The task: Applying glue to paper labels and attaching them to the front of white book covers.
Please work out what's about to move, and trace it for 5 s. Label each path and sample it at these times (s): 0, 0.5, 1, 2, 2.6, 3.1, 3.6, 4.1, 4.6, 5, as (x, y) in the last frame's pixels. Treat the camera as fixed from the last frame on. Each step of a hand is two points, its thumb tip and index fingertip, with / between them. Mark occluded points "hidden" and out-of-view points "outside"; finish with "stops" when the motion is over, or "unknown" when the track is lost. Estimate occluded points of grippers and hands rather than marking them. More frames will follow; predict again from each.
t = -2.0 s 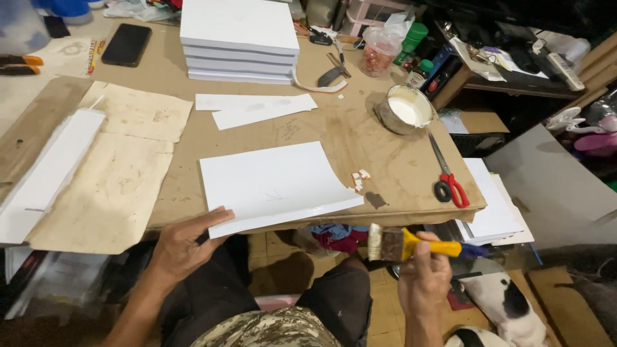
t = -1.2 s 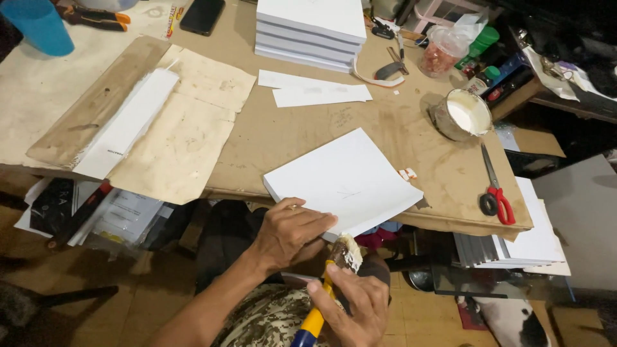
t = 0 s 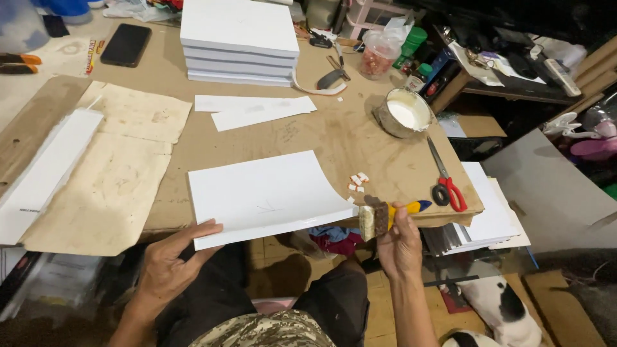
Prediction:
white book block with pencil mark: (267, 198) (267, 197) (277, 182) (271, 189) (269, 189) (269, 189) (268, 190) (270, 185) stops
yellow-handled glue brush: (393, 214) (414, 220) (435, 150) (424, 153) stops
small white and orange headband piece: (351, 200) (351, 200) (351, 200) hidden (341, 247) (318, 276) (337, 204) (336, 208) (350, 231) (343, 227)
left hand: (217, 247)/(216, 228) (216, 247)/(214, 226) (212, 222)/(227, 201) (182, 231)/(217, 207) (322, 259)/(323, 242) (317, 274)/(320, 282) (199, 208)/(201, 198) (208, 208)/(213, 197) stops
right hand: (402, 210)/(395, 205) (423, 214)/(414, 212) (446, 150)/(437, 150) (353, 207)/(352, 201) (352, 248)/(357, 239) (326, 279)/(335, 269) (347, 205)/(356, 196) (347, 208)/(359, 199) (354, 233)/(367, 219) (346, 230)/(358, 218)

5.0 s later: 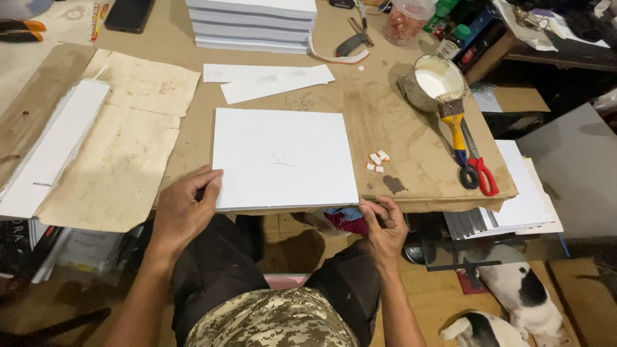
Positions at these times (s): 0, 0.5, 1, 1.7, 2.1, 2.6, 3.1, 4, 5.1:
small white and orange headband piece: (379, 170) (379, 170) (379, 170) (379, 170) (379, 170) (381, 168) (381, 177) (297, 222) (215, 206)
left hand: (217, 179)/(221, 170) (219, 180)/(220, 172) (223, 182)/(219, 172) (225, 185)/(220, 173) (226, 187)/(220, 172) (227, 186)/(219, 171) (252, 186)/(254, 169) (289, 230)/(291, 223) (214, 213)/(208, 203)
right hand: (361, 206)/(375, 195) (358, 205)/(370, 198) (354, 206)/(366, 201) (357, 205)/(368, 197) (355, 205)/(367, 198) (387, 173)/(390, 162) (387, 177)/(394, 160) (357, 204)/(362, 187) (393, 162)/(401, 159)

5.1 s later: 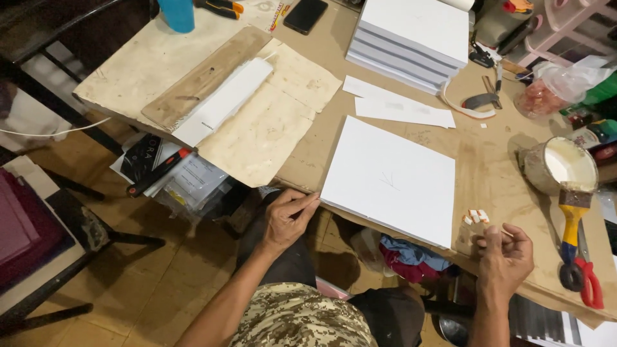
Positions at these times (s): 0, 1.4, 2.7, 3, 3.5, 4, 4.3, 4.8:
yellow-handled glue brush: (573, 219) (573, 219) (573, 219) (573, 219) (576, 211) (598, 178) (457, 106) (224, 62)
left hand: (316, 203)/(317, 193) (321, 204)/(318, 191) (364, 148)/(368, 135) (387, 119)/(385, 100) (371, 106)/(372, 102) (261, 141)/(241, 156) (202, 150)/(218, 138) (206, 135)/(204, 132)
right hand: (495, 226)/(505, 228) (493, 226)/(500, 227) (489, 217)/(494, 221) (491, 217)/(490, 221) (602, 225)/(563, 220) (613, 172)/(608, 175) (446, 101)/(448, 99) (212, 78)/(215, 58)

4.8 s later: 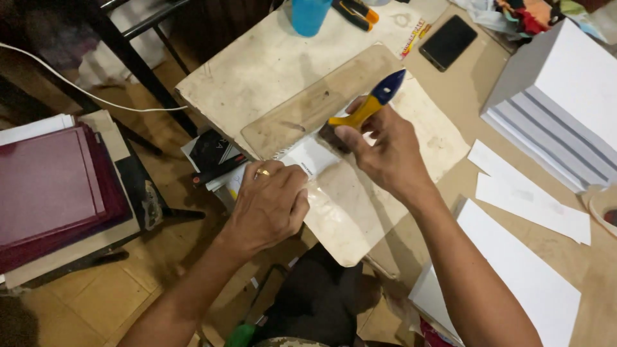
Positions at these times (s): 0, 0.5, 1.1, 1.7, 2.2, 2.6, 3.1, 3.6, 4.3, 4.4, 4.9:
yellow-handled glue brush: (359, 116) (411, 67) (354, 108) (294, 154) (430, 162) (365, 156) (353, 145) (346, 152) (451, 153) (427, 140) (405, 67)
left hand: (305, 191)/(303, 184) (298, 192)/(297, 189) (299, 185)/(297, 181) (326, 110)/(341, 125) (319, 111)/(344, 124) (328, 113)/(351, 121) (322, 114)/(352, 126) (324, 103)/(353, 129) (318, 154)/(331, 136) (299, 199)/(305, 168) (275, 203)/(290, 185)
right hand: (338, 132)/(351, 110) (398, 82)/(409, 72) (346, 123)/(355, 113) (283, 168)/(292, 162) (407, 163)/(413, 155) (346, 164)/(354, 153) (334, 169)/(337, 158) (320, 171)/(329, 171) (416, 156)/(428, 142) (390, 149)/(402, 133) (388, 84)/(397, 71)

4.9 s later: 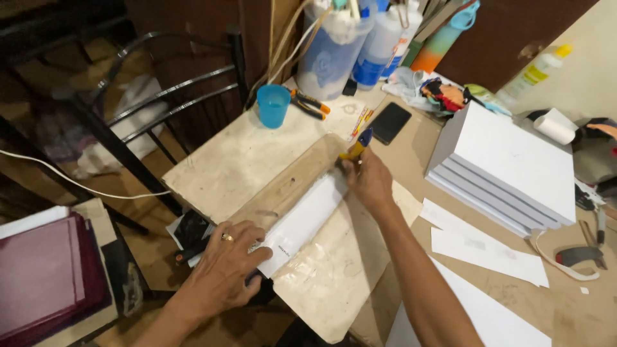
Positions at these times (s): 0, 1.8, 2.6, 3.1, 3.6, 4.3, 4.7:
yellow-handled glue brush: (355, 151) outside stops
white paper strip with printed text: (305, 220) (360, 135) hidden hidden (477, 256) outside outside
left hand: (255, 275)/(266, 257) (343, 103)/(354, 97) unknown
right hand: (345, 164)/(351, 154) outside outside (325, 281)/(325, 272) outside/(448, 318) outside outside

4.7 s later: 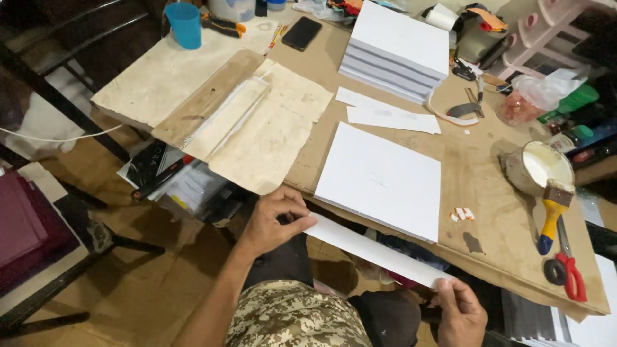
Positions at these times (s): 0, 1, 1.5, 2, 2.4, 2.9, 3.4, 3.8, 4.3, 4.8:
white paper strip with printed text: (378, 252) (377, 232) (377, 228) (377, 228) (375, 229) (370, 226) stops
left hand: (314, 220)/(311, 218) (314, 207)/(311, 208) (315, 202)/(310, 206) (316, 200)/(311, 205) (315, 200)/(310, 206) (316, 202)/(310, 206) (315, 203)/(310, 206) (314, 202)/(309, 205) (313, 202)/(309, 200) (313, 206)/(317, 173)
right hand: (445, 279)/(440, 283) (440, 261)/(433, 263) (435, 255)/(427, 259) (436, 254)/(430, 256) (435, 256)/(429, 258) (433, 259)/(426, 261) (434, 253)/(429, 253) (433, 252)/(428, 252) (432, 251)/(437, 254) (431, 249)/(443, 242)

